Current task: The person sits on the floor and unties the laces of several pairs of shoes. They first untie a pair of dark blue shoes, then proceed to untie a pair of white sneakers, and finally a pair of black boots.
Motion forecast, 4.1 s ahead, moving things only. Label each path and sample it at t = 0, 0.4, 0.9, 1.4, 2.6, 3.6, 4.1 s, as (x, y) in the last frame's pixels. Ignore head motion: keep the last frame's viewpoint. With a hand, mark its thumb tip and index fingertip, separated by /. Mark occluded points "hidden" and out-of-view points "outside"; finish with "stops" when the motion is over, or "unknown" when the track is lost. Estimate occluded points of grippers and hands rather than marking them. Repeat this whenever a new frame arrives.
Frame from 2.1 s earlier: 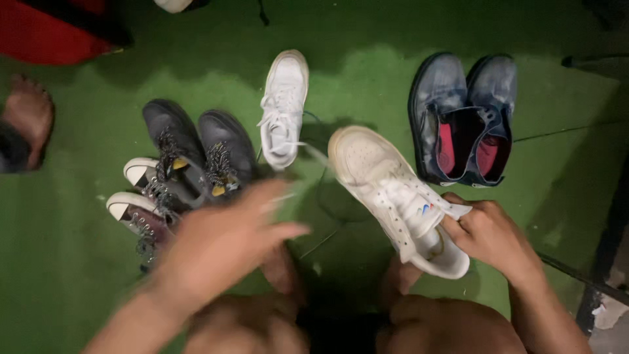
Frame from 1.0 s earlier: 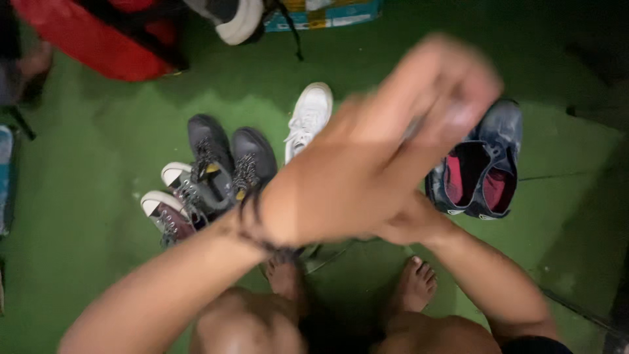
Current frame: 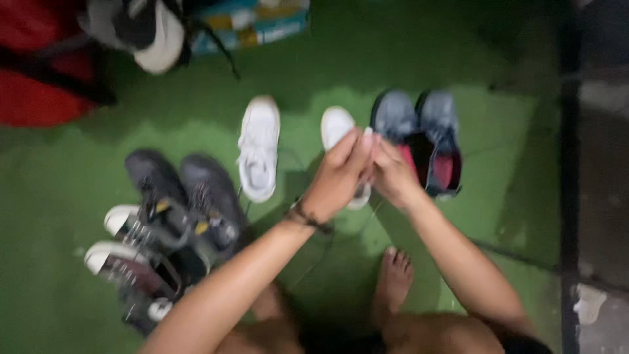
white sneaker: (340, 143) (340, 143) (346, 145) (347, 145) (342, 152) (356, 166) (338, 163)
white sneaker: (258, 148) (258, 148) (258, 148) (258, 148) (258, 148) (294, 178) (285, 176)
white shoelace: (367, 140) (356, 160) (393, 133) (357, 142) (340, 168) stops
white shoelace: (255, 150) (255, 150) (255, 150) (255, 150) (255, 150) (255, 150) (301, 192)
left hand: (361, 146)/(371, 162) (298, 117)/(314, 134) (367, 184)/(365, 168) (353, 139)/(349, 143) (350, 188)/(336, 161) (301, 211)/(290, 191) (305, 213)/(295, 203)
right hand: (377, 147)/(363, 161) (388, 183)/(381, 176) (475, 134)/(451, 134) (346, 186)/(348, 176) (371, 191)/(377, 193) (384, 185)/(401, 181) (322, 203)/(324, 201)

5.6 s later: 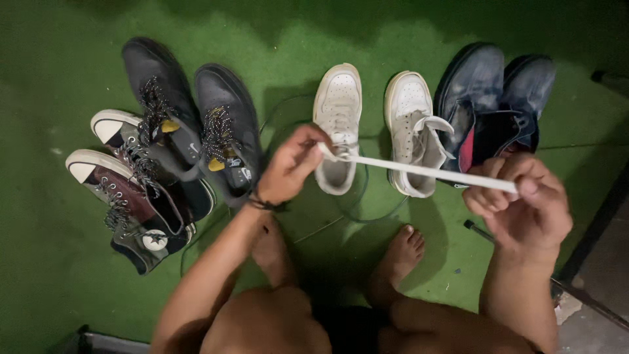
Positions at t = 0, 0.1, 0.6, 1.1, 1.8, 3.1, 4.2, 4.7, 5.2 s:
white sneaker: (337, 128) (337, 128) (337, 128) (337, 128) (337, 124) (350, 152) (318, 187) (422, 128) (395, 138)
white shoelace: (393, 166) (393, 166) (330, 150) (353, 160) (341, 171) (372, 179) (570, 124) (468, 171) (445, 174)
left hand: (325, 154)/(331, 151) (323, 155)/(324, 150) (324, 126)/(323, 120) (301, 182)/(314, 126) (343, 168)/(341, 167) (359, 174)/(373, 179) (550, 199)/(543, 160) (449, 202)/(445, 188) (426, 196)/(422, 202)
right hand: (522, 192)/(510, 204) (504, 195)/(494, 205) (336, 186)/(338, 160) (429, 185)/(419, 193) (345, 183)/(353, 153) (377, 201)/(389, 213) (360, 229)/(378, 234) (443, 203)/(455, 197) (430, 204)/(441, 177)

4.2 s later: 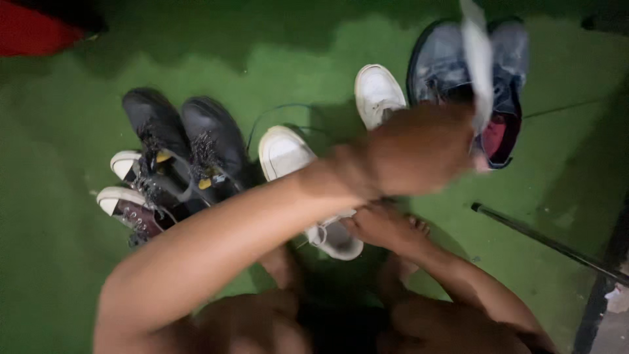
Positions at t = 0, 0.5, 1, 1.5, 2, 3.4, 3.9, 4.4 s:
white sneaker: (307, 189) (381, 114) (358, 129) (362, 135) (368, 132) (346, 146) (347, 151) (344, 161)
white shoelace: (477, 84) (386, 148) (378, 155) (364, 160) (348, 183) (345, 138) (353, 155) (339, 151)
left hand: (475, 162)/(475, 124) (373, 180)/(365, 167) (362, 179)/(364, 185) (349, 184)/(338, 204) (321, 229)/(305, 227) (359, 165)/(359, 161) (351, 169)/(353, 153) (336, 170)/(349, 169)
right hand: (351, 224)/(369, 227) (410, 185)/(420, 178) (397, 188)/(401, 160) (404, 192)/(408, 159) (406, 184)/(402, 155) (388, 198)/(388, 162) (380, 201)/(384, 167) (369, 202)/(374, 173)

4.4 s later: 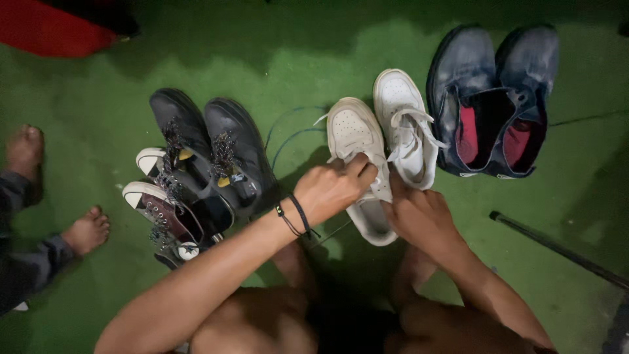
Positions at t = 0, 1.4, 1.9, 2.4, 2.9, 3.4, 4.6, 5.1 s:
white sneaker: (362, 169) (343, 184) (356, 194) (333, 193) (361, 150) (359, 143) (360, 163) (368, 165)
white shoelace: (358, 160) (357, 197) (357, 174) (502, 81) (399, 146) (394, 157) (388, 157) (379, 163)
left hand: (355, 179)/(367, 178) (355, 211)/(364, 212) (355, 187)/(353, 207) (468, 131)/(466, 121) (352, 181)/(344, 174) (351, 169)/(354, 187) (354, 181)/(343, 171) (356, 185)/(337, 194)
right hand: (386, 211)/(392, 182) (393, 213)/(382, 196) (388, 220)/(390, 217) (368, 216)/(380, 208) (393, 203)/(396, 174) (395, 204)/(400, 172) (391, 204)/(392, 177) (405, 202)/(402, 181)

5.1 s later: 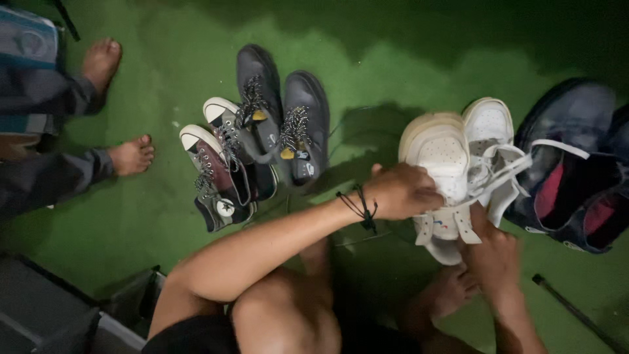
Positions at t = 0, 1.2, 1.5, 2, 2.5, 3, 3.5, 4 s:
white sneaker: (439, 185) (452, 189) (439, 189) (458, 184) (470, 191) (441, 185) (421, 189) (402, 206)
white shoelace: (477, 189) (441, 204) (434, 208) (483, 208) (377, 172) (455, 176) (417, 177) (401, 196)
left hand: (441, 202)/(418, 204) (436, 240)/(403, 234) (417, 253)/(415, 244) (400, 251)/(397, 241) (312, 159)/(316, 171) (456, 185)/(465, 174) (427, 188)/(434, 183) (401, 214)/(400, 206)
right hand: (466, 234)/(472, 212) (483, 240)/(483, 215) (462, 236)/(466, 213) (483, 235)/(479, 228) (499, 243)/(498, 222) (459, 242)/(472, 235) (436, 231)/(453, 245) (425, 250)/(434, 237)

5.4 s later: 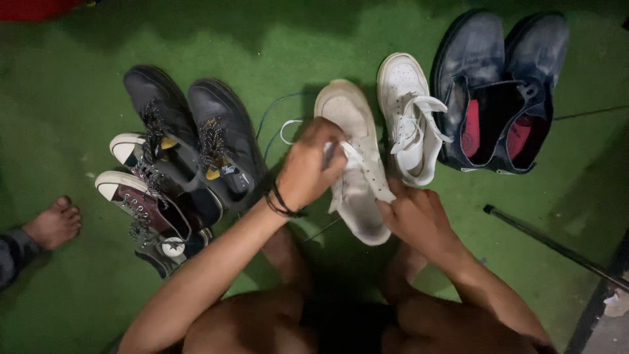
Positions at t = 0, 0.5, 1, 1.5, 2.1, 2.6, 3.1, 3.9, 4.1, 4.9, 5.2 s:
white sneaker: (354, 162) (352, 173) (336, 168) (343, 153) (342, 157) (349, 182) (341, 176) (348, 176) (344, 178) (344, 179) (348, 165)
white shoelace: (344, 154) (337, 151) (330, 151) (331, 162) (344, 181) (339, 192) (498, 46) (385, 140) (378, 141) (375, 141) (369, 148)
left hand: (342, 157)/(344, 148) (349, 164)/(353, 164) (333, 167)/(341, 164) (306, 168)/(322, 164) (324, 220)/(342, 218) (293, 203)/(302, 202) (472, 133)/(462, 135) (334, 165)/(331, 161) (334, 164)/(331, 159) (325, 171)/(330, 163) (335, 163)/(332, 155)
right hand: (380, 209)/(389, 196) (375, 213)/(383, 195) (376, 217)/(371, 191) (371, 192)/(367, 167) (381, 199)/(375, 175) (383, 214)/(381, 207) (362, 195)/(376, 202) (365, 201)/(372, 186) (361, 201)/(368, 185) (376, 204)/(375, 190) (376, 194)/(380, 173)

